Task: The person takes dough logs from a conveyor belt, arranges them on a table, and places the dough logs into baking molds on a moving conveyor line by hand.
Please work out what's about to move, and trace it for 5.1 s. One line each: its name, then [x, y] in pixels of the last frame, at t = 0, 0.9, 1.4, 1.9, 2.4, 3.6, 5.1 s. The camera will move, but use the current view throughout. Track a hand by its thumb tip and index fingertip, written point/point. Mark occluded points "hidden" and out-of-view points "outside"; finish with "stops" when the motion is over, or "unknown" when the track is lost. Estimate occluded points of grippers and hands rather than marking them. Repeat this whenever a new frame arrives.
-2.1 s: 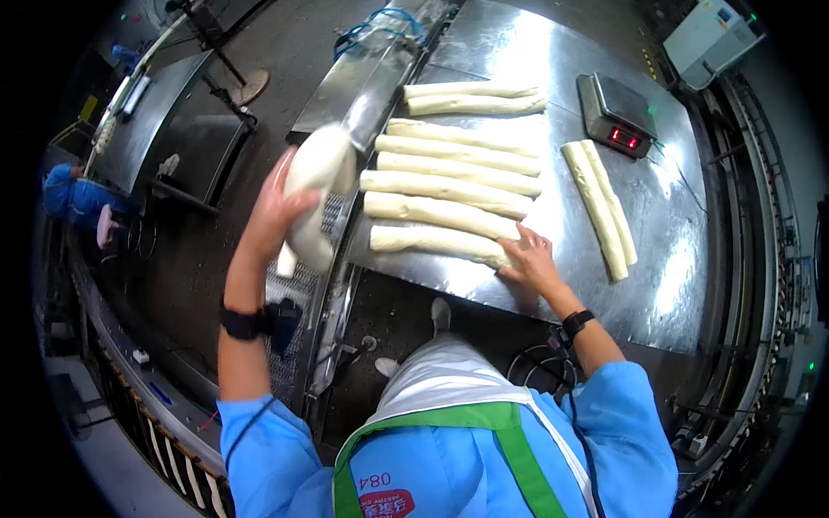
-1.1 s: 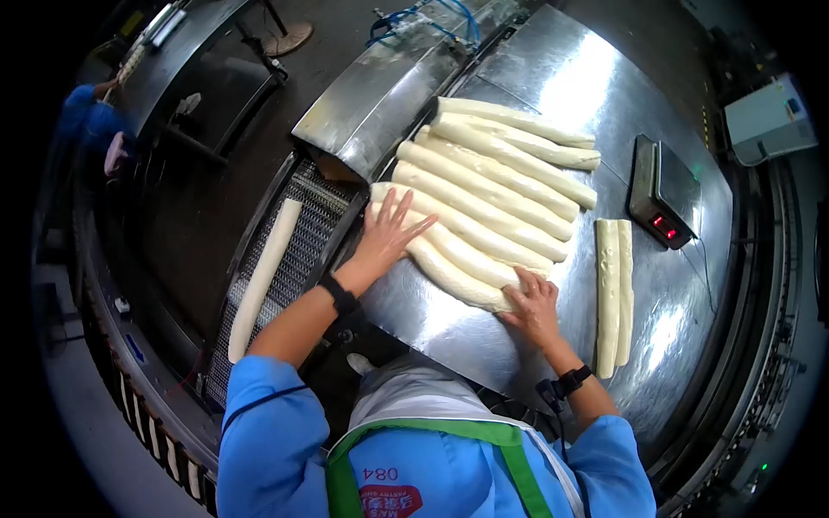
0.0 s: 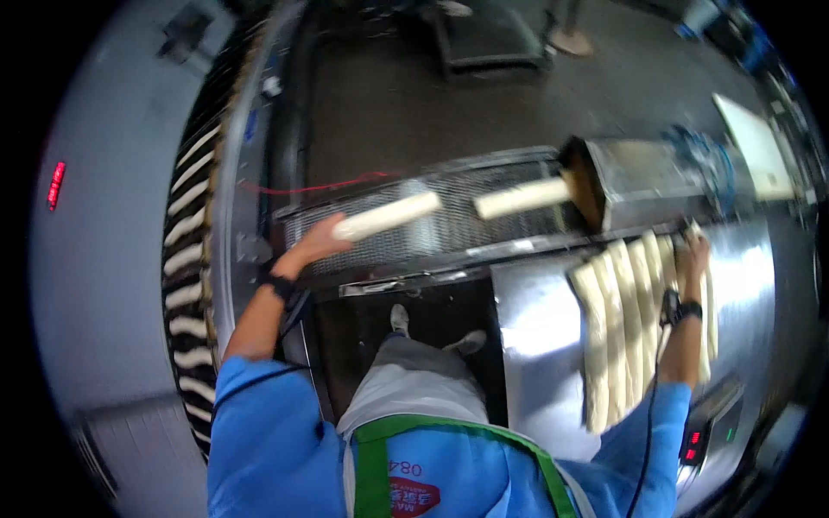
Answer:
long dough log: [369, 223] [677, 312] [678, 309] [684, 312] [684, 312] [684, 312] hidden
long dough log: [522, 198] [522, 198] [522, 198] [522, 198] [374, 205] [680, 255] hidden
long dough log: hidden hidden hidden [553, 211] [553, 211] [553, 211] [241, 207]
pair of long dough logs: [642, 457] [642, 457] [642, 457] [649, 443] [620, 456] [610, 456] [640, 344]
left hand: [349, 246]/[346, 230] [665, 299]/[686, 291] [672, 300]/[682, 285] [633, 285]/[648, 275] [368, 238]/[370, 226] [643, 307]/[658, 299] [198, 211]/[212, 192]
right hand: [685, 239]/[689, 234] [674, 364]/[692, 353] [675, 356]/[689, 343] [663, 418]/[680, 418] [581, 459]/[621, 464] [584, 475]/[594, 466] [617, 367]/[633, 356]

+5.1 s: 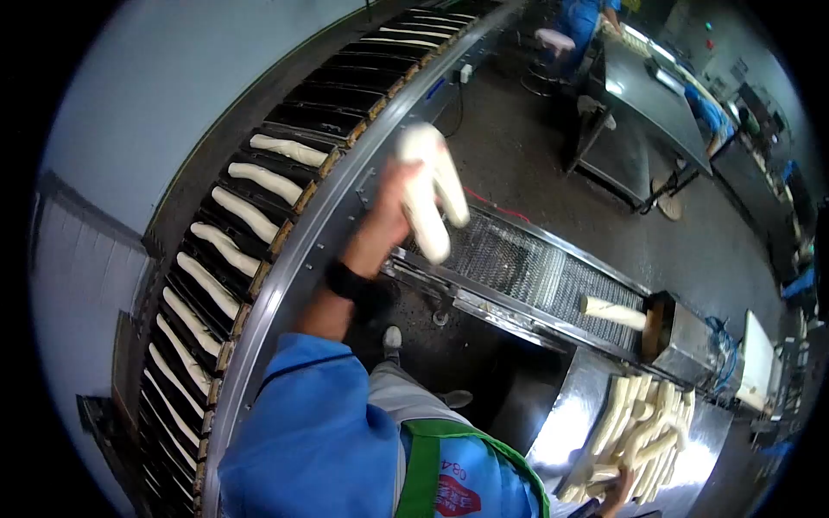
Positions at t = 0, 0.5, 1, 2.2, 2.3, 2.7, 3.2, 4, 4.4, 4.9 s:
long dough log: [427, 181] [311, 133] [308, 140] [300, 133] stops
pair of long dough logs: [641, 449] [622, 205] [351, 93] [340, 103] [340, 103] [340, 103] [342, 108] [338, 89] stops
long dough log: [613, 312] [613, 312] hidden [438, 50] [403, 51] [370, 83] [370, 83] [370, 83] [367, 80] [360, 100]
long dough log: hidden hidden hidden hidden hidden hidden [621, 164] [434, 35] [379, 90] [379, 90]
left hand: [420, 164]/[432, 150] [324, 118]/[328, 124] [297, 124]/[292, 122] [339, 116]/[351, 111] [340, 114]/[348, 108] [320, 114]/[305, 110] [334, 111]/[329, 103] [380, 94]/[370, 90] [396, 72]/[400, 70] [364, 53]/[350, 59]
right hand: [617, 461]/[626, 456] [657, 214]/[656, 208] [391, 65]/[390, 52] [422, 16]/[420, 24] [397, 19]/[395, 27] [544, 121]/[542, 114] [597, 151]/[592, 137] [462, 2]/outside [445, 52]/[439, 49] [488, 52]/[482, 50]

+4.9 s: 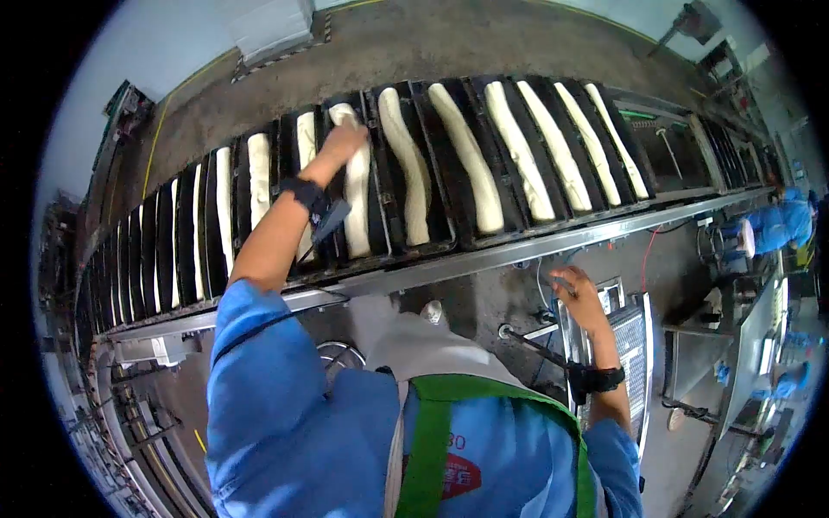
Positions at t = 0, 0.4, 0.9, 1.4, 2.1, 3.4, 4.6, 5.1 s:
long dough log: [356, 179] [348, 180] [387, 184] hidden hidden hidden hidden hidden
long dough log: hidden hidden [690, 432] [689, 442] [594, 512] [594, 510] [737, 166] [689, 156]
long dough log: hidden hidden hidden hidden outside outside [746, 170] [701, 159]
long dough log: hidden hidden hidden [666, 482] [666, 482] [775, 342] [678, 156] [670, 161]
left hand: [365, 129]/[349, 121] [366, 100]/[363, 98] [403, 184]/[396, 185] [658, 249]/[658, 245] [627, 481]/[629, 491] [778, 339]/[780, 318] [682, 189]/[687, 189] [679, 170]/[674, 162]
right hand: [557, 289]/[554, 274] [602, 299]/[601, 288] [661, 337]/[669, 324] [680, 394]/[693, 389] outside outside [762, 195]/[761, 182] [705, 382]/[713, 370]

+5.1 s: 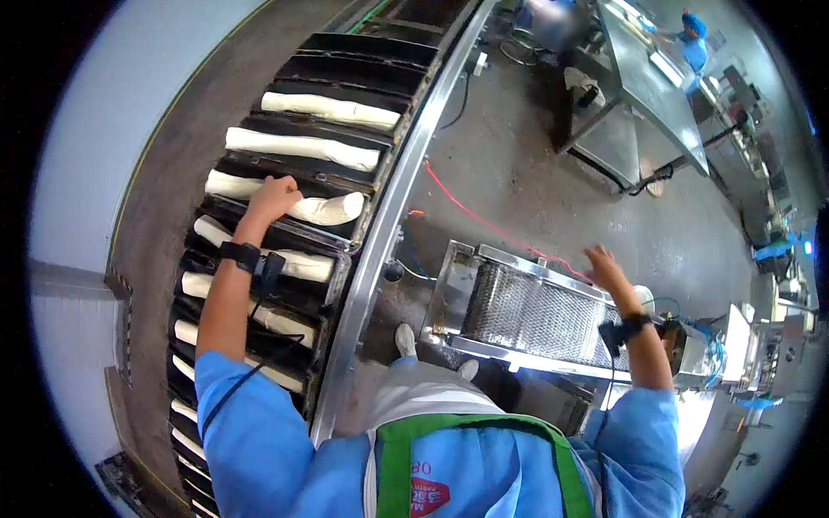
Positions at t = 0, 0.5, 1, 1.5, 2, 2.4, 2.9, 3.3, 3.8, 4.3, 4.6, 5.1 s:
long dough log: [303, 148] [303, 148] [303, 148] [308, 151] [312, 152] [285, 196] [272, 189] [272, 189] [272, 189] [272, 189] [272, 189] hidden
long dough log: [285, 199] [289, 196] [283, 197] [249, 253] [249, 253] [249, 253] [249, 253] [249, 253] [249, 253] hidden hidden hidden
long dough log: hidden [627, 342] [672, 185] [329, 110] [329, 110] [329, 110] [329, 110] [329, 110] [327, 104] [326, 98] [326, 98] hidden
long dough log: hidden hidden hidden hidden [649, 345] [640, 343] [686, 221] [408, 9] [367, 48] [367, 48] [367, 48] hidden
left hand: [298, 196]/[292, 190] [300, 202]/[291, 185] [335, 184]/[333, 181] [333, 149]/[324, 153] [320, 158]/[320, 146] [352, 210]/[343, 178] [366, 229]/[360, 202] [368, 231]/[363, 210] [345, 94]/[342, 93] [344, 67]/[333, 70] [347, 55]/[340, 55] [528, 127]/[526, 117]
right hand: [586, 273]/[583, 250] [603, 340]/[608, 320] [761, 168]/[754, 155] [492, 63]/[501, 50] [633, 358]/[638, 339] [625, 346]/[627, 329] [760, 190]/[754, 179] outside [570, 211]/[565, 211] [621, 364]/[618, 362] [614, 375]/[609, 370] [609, 395]/[613, 390]

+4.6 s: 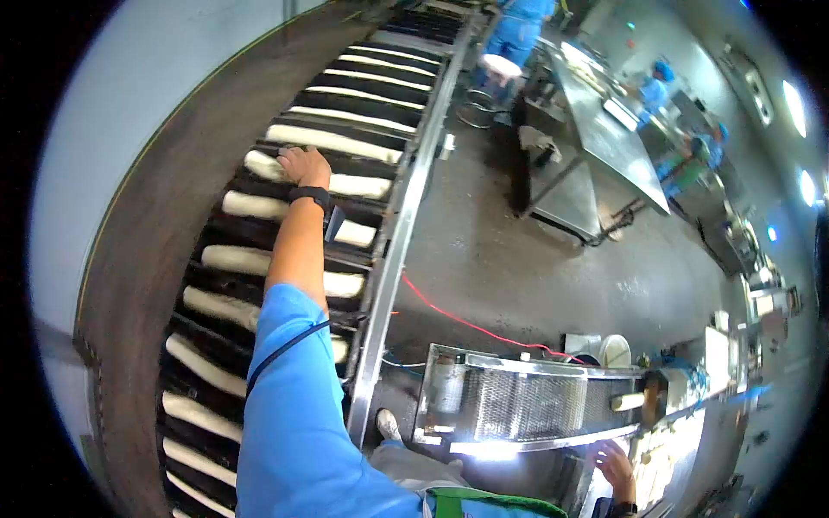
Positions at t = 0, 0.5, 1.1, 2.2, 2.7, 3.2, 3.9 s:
long dough log: hidden hidden [655, 446] [655, 446] [655, 448] [647, 453] [644, 476]
long dough log: [628, 401] [628, 401] [619, 406] [637, 480] [638, 473] stops
long dough log: hidden hidden hidden [609, 386] [609, 386] [599, 388] [581, 379]
left hand: [314, 155]/[306, 153] [506, 232]/[503, 219] [579, 411]/[592, 395] [609, 475]/[627, 469] [600, 432]/[616, 418] [599, 407]/[612, 389] [596, 394]/[604, 380]
right hand: [604, 446]/[599, 442] [601, 455]/[604, 449] [621, 397]/[623, 394] [616, 510]/[628, 501] [647, 455]/[655, 450] [650, 458]/[654, 452] [639, 491]/[656, 485]

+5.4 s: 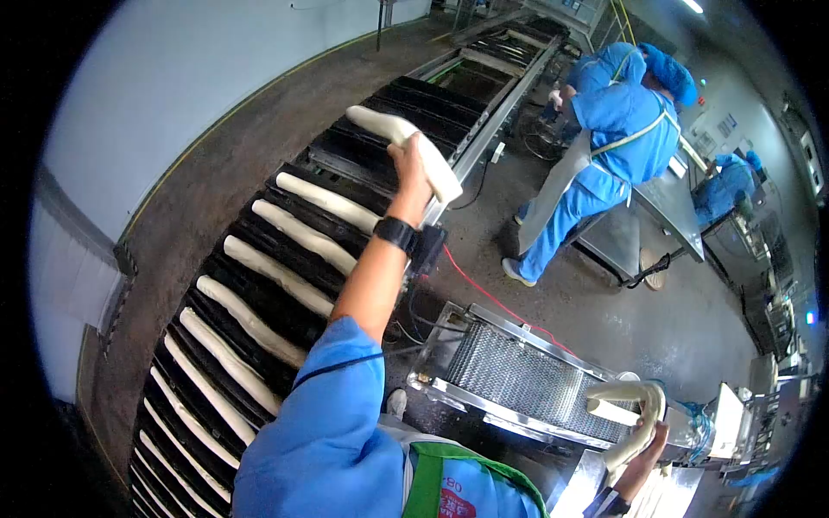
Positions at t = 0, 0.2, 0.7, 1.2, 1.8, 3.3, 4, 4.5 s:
long dough log: [641, 412] [627, 351] [445, 107] [380, 164] [380, 164] [380, 164] [380, 164] hidden
long dough log: hidden hidden hidden hidden [606, 467] [418, 105] [346, 173] [345, 173]
long dough log: hidden hidden hidden hidden [614, 476] [430, 90] [371, 142] [383, 148]
long dough log: [412, 145] [368, 162] [363, 169] [354, 185] hidden [267, 233] [267, 233] hidden
long dough log: [611, 412] [611, 412] [611, 412] [611, 412] [624, 380] [332, 169] [314, 196] [318, 193]
left hand: [415, 134]/[409, 138] [408, 169]/[398, 168] [391, 181]/[385, 177] [386, 195]/[380, 191] [554, 347]/[567, 330] [357, 179]/[349, 175] [344, 211]/[350, 215] [396, 203]/[391, 198]
right hand: [667, 431]/[659, 421] [652, 351]/[638, 347] [445, 85]/[438, 81] [547, 284]/[544, 272] [579, 502]/[601, 499] [439, 128]/[445, 111] [405, 167]/[402, 164] [488, 219]/[482, 208]

